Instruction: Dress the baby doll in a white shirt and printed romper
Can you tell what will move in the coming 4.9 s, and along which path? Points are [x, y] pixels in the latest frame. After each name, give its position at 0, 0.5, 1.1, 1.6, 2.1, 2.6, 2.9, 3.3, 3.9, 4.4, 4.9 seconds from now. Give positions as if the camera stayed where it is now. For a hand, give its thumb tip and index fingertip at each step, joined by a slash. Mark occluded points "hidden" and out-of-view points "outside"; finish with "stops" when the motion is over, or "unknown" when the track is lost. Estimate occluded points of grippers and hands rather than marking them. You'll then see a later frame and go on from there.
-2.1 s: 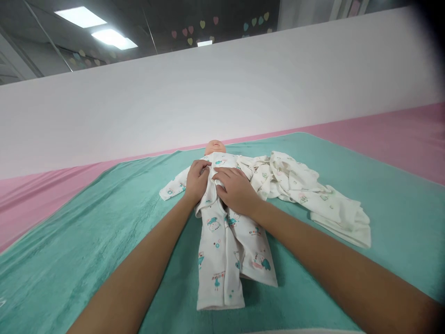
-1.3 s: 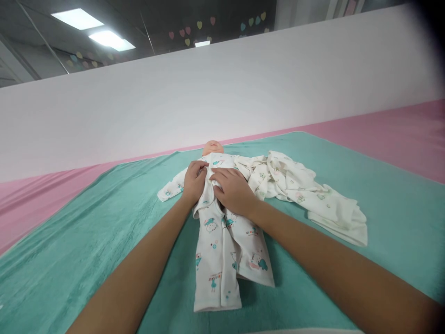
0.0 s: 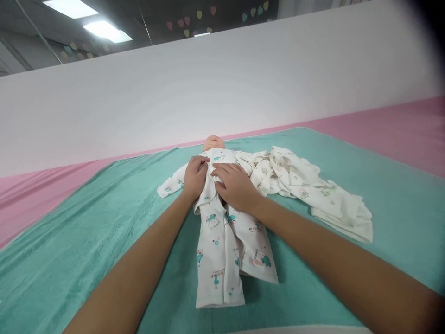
white shirt with teal print: [216, 161] [217, 162] [217, 162] [217, 161] [217, 161] [217, 161] [218, 161] [218, 163] [218, 162] [218, 161] [219, 171]
left hand: [204, 164]/[210, 162] [205, 164]/[210, 162] [205, 164]/[210, 161] [206, 164]/[210, 162] [205, 164]/[210, 162] [206, 164]/[210, 162] [206, 164]/[210, 162] [205, 165]/[210, 162] [205, 165]/[210, 162] [206, 167]/[210, 162] [190, 177]/[189, 168]
right hand: [220, 181]/[211, 177] [219, 181]/[212, 177] [220, 181]/[212, 177] [220, 181]/[212, 177] [220, 181]/[212, 177] [220, 181]/[212, 177] [220, 181]/[212, 177] [220, 181]/[212, 177] [220, 181]/[212, 176] [220, 181]/[213, 177] [239, 177]/[234, 165]

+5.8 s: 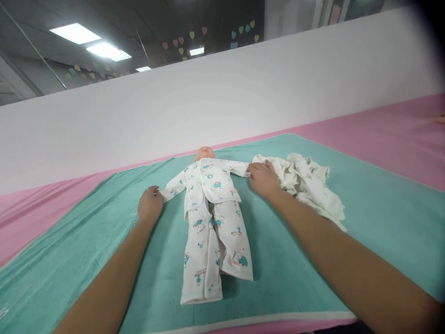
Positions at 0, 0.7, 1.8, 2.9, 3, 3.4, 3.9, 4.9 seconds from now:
baby doll in printed romper: [211, 202] [211, 202] [211, 202] [208, 192] [207, 193] [212, 176] [201, 181] [221, 187]
white shirt with teal print: [208, 181] [206, 177] [182, 185] [174, 189] [174, 191] [185, 190] [174, 200] [245, 174]
left hand: [160, 193]/[161, 188] [202, 190]/[199, 193] [151, 195]/[152, 194] [149, 190]/[155, 192] [146, 190]/[152, 193] [145, 190]/[151, 193] [137, 189]/[145, 192] [224, 170]/[224, 162]
right hand: [254, 175]/[248, 172] [215, 192]/[211, 189] [266, 167]/[265, 168] [187, 183]/[186, 177] [188, 175]/[188, 170] [200, 154]/[198, 148] [199, 159]/[198, 155] [257, 155]/[254, 159]

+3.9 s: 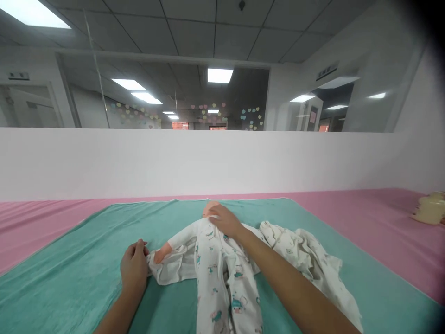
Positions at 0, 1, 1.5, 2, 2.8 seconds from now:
baby doll in printed romper: [220, 258] [220, 264] [203, 266] [219, 272] [212, 279]
white shirt with teal print: [177, 266] [253, 244] [243, 247] [247, 248] [255, 251]
left hand: [142, 243]/[147, 247] [231, 233]/[231, 223] [215, 223]/[216, 218] [217, 235]/[214, 232] [199, 247]/[192, 261]
right hand: [212, 220]/[210, 213] [264, 223]/[260, 226] [261, 225]/[260, 231] unknown

